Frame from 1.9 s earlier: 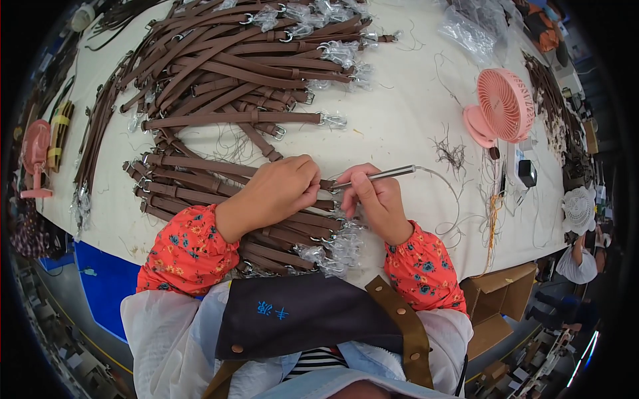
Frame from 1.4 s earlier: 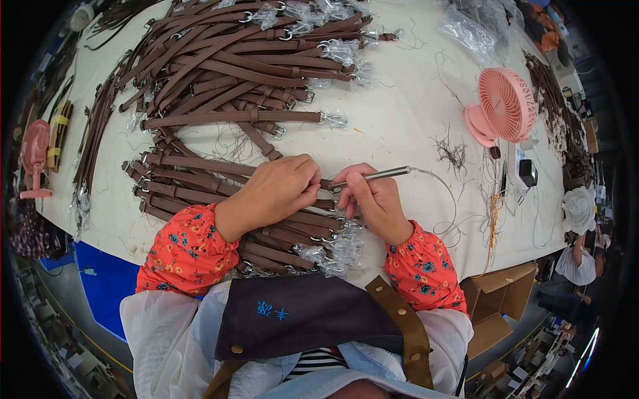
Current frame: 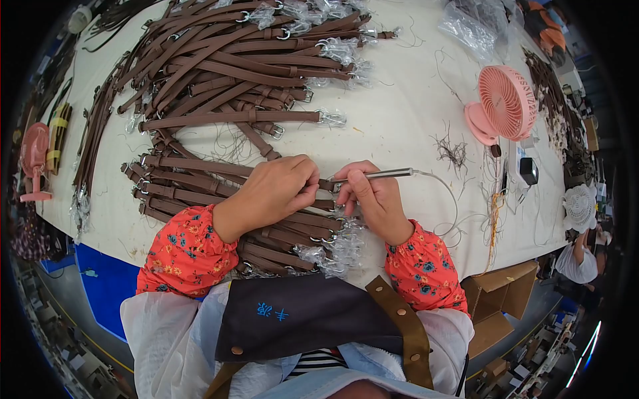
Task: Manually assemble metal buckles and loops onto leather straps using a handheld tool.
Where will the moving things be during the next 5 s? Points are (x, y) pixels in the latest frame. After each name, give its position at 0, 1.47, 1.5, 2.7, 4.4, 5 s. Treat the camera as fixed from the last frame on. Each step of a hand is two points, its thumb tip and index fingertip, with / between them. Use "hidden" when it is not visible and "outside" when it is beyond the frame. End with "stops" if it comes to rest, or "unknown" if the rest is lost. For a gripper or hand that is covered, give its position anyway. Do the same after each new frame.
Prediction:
left hand: (310, 188)/(307, 181) (316, 187)/(318, 183) (314, 185)/(317, 181) (311, 174)/(312, 167) (316, 178)/(312, 175) (312, 185)/(307, 182)

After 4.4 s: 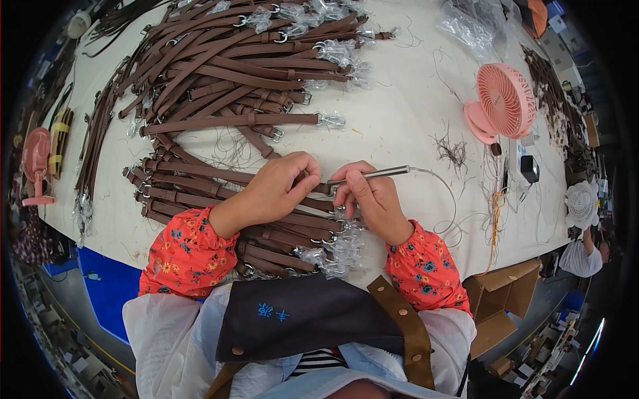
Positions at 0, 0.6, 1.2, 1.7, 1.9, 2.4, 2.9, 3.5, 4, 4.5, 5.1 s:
corded metal pen tool: hidden hidden (363, 190) (384, 185) (366, 183) (367, 181) (378, 172) (392, 168) (369, 179) stops
brown leather strap with clasp: (236, 121) (236, 121) (236, 121) (240, 155) (244, 162) stops
left hand: (315, 180)/(311, 177) (311, 187)/(307, 184) (298, 204)/(306, 197) (303, 178)/(307, 170) (310, 187)/(312, 181) (313, 178)/(315, 170) (319, 196)/(324, 186) (319, 186)/(318, 180) (313, 177)/(310, 175) stops

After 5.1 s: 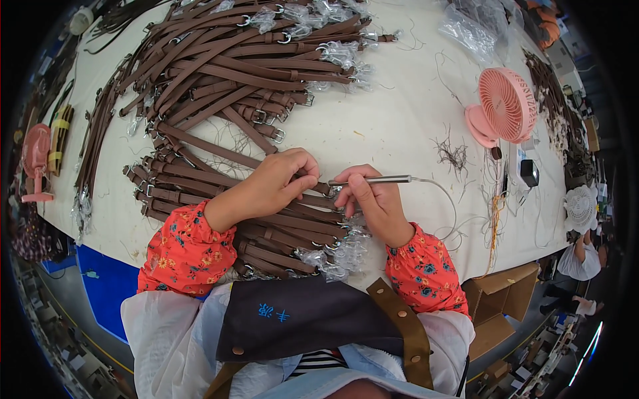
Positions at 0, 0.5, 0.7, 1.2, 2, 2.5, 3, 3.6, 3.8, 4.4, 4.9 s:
corded metal pen tool: (371, 181) (370, 180) (373, 180) (386, 177) (381, 173) (374, 176) stops
left hand: (311, 180)/(308, 179) (312, 182)/(308, 180) (302, 214)/(299, 208) (310, 188)/(309, 180) (315, 183)/(313, 178) (311, 190)/(308, 186) (311, 192)/(307, 188) (311, 192)/(306, 187) (309, 199)/(306, 192) (310, 190)/(308, 182) (310, 189)/(307, 182)
right hand: (354, 175)/(339, 182) (353, 175)/(337, 182) (356, 173)/(340, 179) (373, 169)/(354, 163) (369, 165)/(349, 172) (358, 170)/(341, 185) (356, 171)/(340, 184) (356, 171)/(339, 184) (357, 171)/(340, 183) (359, 169)/(341, 183) (355, 172)/(338, 188)

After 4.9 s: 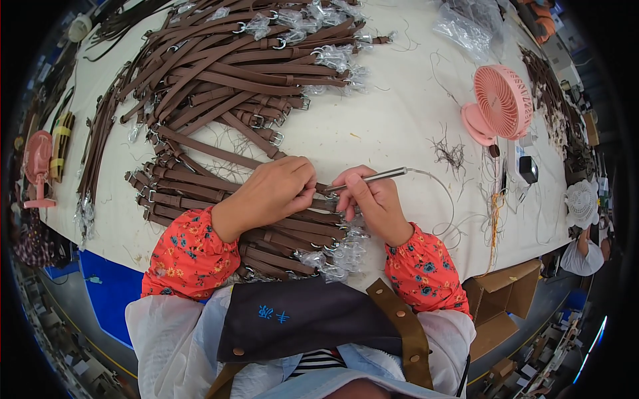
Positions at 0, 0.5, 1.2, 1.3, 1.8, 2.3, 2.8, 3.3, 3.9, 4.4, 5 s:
corded metal pen tool: (367, 179) (366, 179) (372, 177) (374, 177) (342, 201) (337, 206) (359, 185) (389, 176) (387, 170) (390, 166) (398, 163)
brown leather strap with clasp: (243, 161) (244, 161) (244, 160) (241, 162) (235, 180) (222, 217) (243, 229) stops
small bunch of brown straps: hidden hidden hidden hidden hidden (239, 91) (261, 82) (240, 120) (237, 103) hidden hidden
bunch of brown straps with wrapped clasps: hidden hidden hidden hidden (176, 24) (176, 24) (176, 24) (176, 24) (176, 24) (165, 53) hidden
left hand: (308, 192)/(305, 185) (307, 192)/(304, 184) (301, 165)/(297, 161) (297, 156)/(292, 155) (177, 115)/(175, 115) (196, 123)/(194, 97) (270, 99)/(273, 82) (249, 127)/(253, 110) (232, 69)/(214, 23) (204, 59)/(201, 32) unknown
right hand: (352, 174)/(336, 191) (350, 175)/(338, 198) (355, 173)/(338, 183) (357, 172)/(340, 175) (327, 201)/(322, 193) (324, 207)/(316, 200) (341, 181)/(330, 174) (372, 168)/(365, 157) (373, 160)/(366, 151) (375, 157)/(367, 149) (387, 152)/(378, 144)

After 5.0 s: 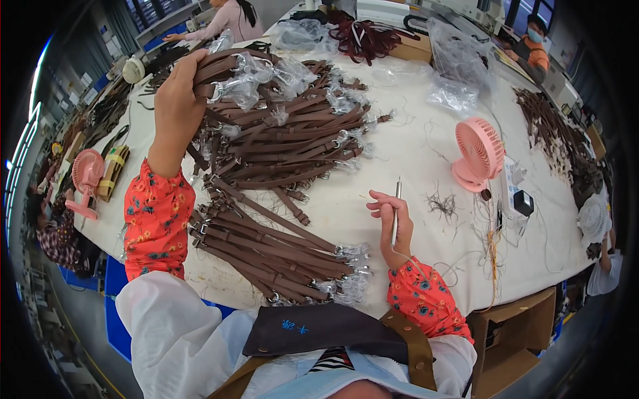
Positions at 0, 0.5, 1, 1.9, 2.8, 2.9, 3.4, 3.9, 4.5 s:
corded metal pen tool: (395, 213) (397, 212) (398, 211) (370, 227) (371, 227) (375, 225) (407, 204) (413, 203) (375, 215)
bunch of brown straps with wrapped clasps: (208, 82) (234, 96) (262, 147) (270, 158) stops
bundle of brown buckled straps: (264, 252) (264, 252) (264, 252) (272, 253) (272, 264) (272, 264) (226, 170) (258, 200) (268, 236)
left hand: (203, 84)/(206, 51) (238, 96)/(242, 69) (278, 146)/(287, 132) (267, 298)/(299, 242) (301, 277)/(322, 256) (299, 275)/(319, 255) (250, 163)/(252, 102) (217, 164)/(211, 157) (212, 226)/(211, 222)

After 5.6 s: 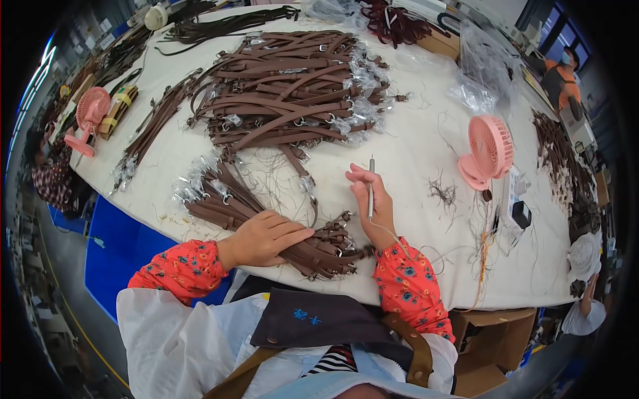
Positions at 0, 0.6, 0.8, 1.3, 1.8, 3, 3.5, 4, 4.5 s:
corded metal pen tool: (371, 189) (378, 192) (368, 197) (367, 199) (369, 199) (380, 188) (385, 188) (382, 190) (380, 191)
bundle of brown buckled straps: (268, 227) (265, 206) (265, 204) (277, 207) stops
brown leather strap with wrapped clasp: hidden hidden hidden (287, 187) (284, 162) (283, 174) stops
left hand: (283, 255)/(311, 226) (295, 232)/(309, 195) (293, 234)/(311, 196) (303, 209)/(312, 192) (324, 166)/(324, 160) (338, 196)/(346, 187) (340, 196)/(341, 190) (338, 190)/(336, 186) (338, 191)/(336, 188)
right hand: (359, 182)/(356, 174) (364, 186)/(359, 178) (355, 192)/(349, 186) (355, 194)/(348, 185) (359, 192)/(354, 184) (368, 181)/(364, 173) (378, 181)/(368, 174) (375, 181)/(361, 194) (371, 183)/(359, 194)

